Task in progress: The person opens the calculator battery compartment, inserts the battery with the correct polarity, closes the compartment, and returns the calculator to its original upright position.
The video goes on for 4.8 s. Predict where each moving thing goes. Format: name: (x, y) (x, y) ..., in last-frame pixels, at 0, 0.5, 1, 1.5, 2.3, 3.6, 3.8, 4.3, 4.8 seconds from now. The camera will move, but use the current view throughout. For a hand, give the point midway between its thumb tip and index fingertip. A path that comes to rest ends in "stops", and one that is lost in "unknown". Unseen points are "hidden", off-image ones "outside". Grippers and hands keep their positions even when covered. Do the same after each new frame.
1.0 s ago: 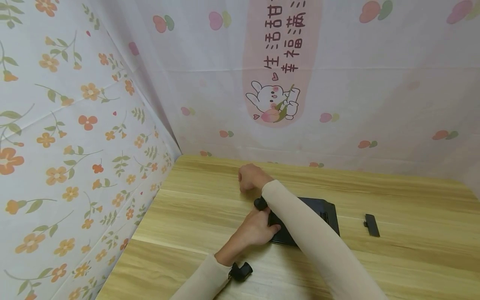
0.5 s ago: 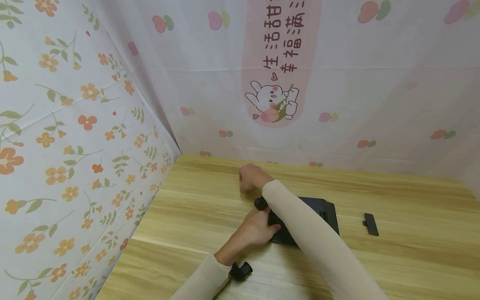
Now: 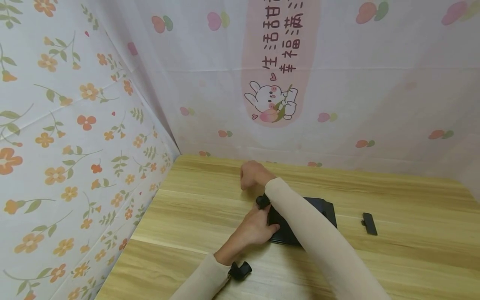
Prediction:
yellow battery: hidden hidden hidden hidden hidden (270, 183) (272, 183) (280, 184) (289, 185)
right hand: (250, 183) (256, 182) (260, 187) (259, 190) (263, 190) (269, 188) (271, 188) (279, 188) (289, 189)

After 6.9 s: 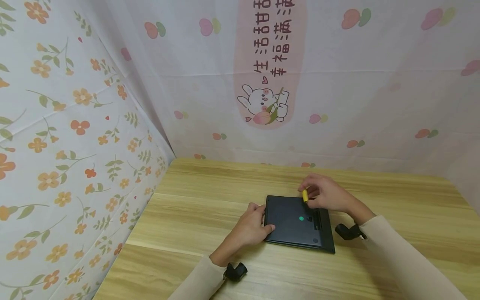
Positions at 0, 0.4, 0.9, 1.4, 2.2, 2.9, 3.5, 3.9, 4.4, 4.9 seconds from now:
yellow battery: (305, 196) (311, 199) (319, 204) (323, 208) (322, 211) (324, 213) (324, 214) (325, 215) (324, 215) (330, 214)
right hand: (305, 198) (311, 201) (319, 207) (323, 211) (322, 214) (324, 216) (325, 217) (325, 219) (324, 221) (325, 215)

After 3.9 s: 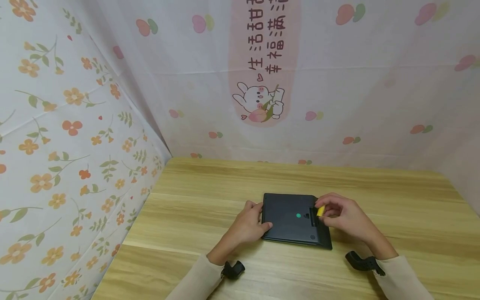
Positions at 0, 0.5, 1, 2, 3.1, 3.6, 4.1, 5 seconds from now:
right hand: (322, 215) (321, 217) (321, 211) (322, 208) (323, 205) (320, 205) stops

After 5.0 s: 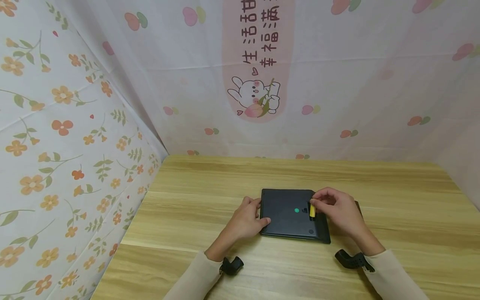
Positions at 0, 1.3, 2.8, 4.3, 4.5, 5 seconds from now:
left hand: (267, 210) (283, 222) stops
right hand: (315, 201) (313, 202) (314, 214) (314, 221) stops

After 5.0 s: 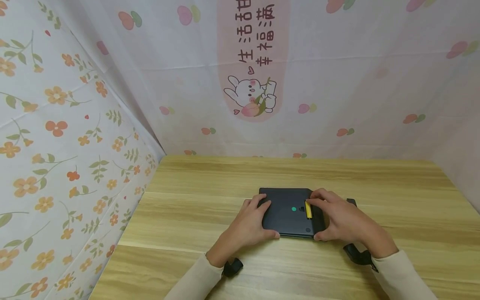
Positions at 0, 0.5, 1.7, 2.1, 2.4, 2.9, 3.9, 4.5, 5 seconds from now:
right hand: (311, 220) (311, 222) (330, 208) (343, 205) (348, 206) (351, 209) (351, 210) (351, 210) (345, 210)

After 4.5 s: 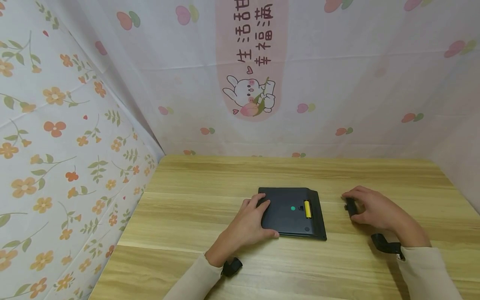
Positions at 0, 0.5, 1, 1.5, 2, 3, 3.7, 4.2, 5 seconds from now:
black battery cover: (351, 208) (345, 208) (340, 208) (334, 209) (323, 208) (314, 208) (313, 210) stops
right hand: (350, 210) (344, 210) (337, 211) (333, 213) (324, 211) (312, 211) (310, 212) stops

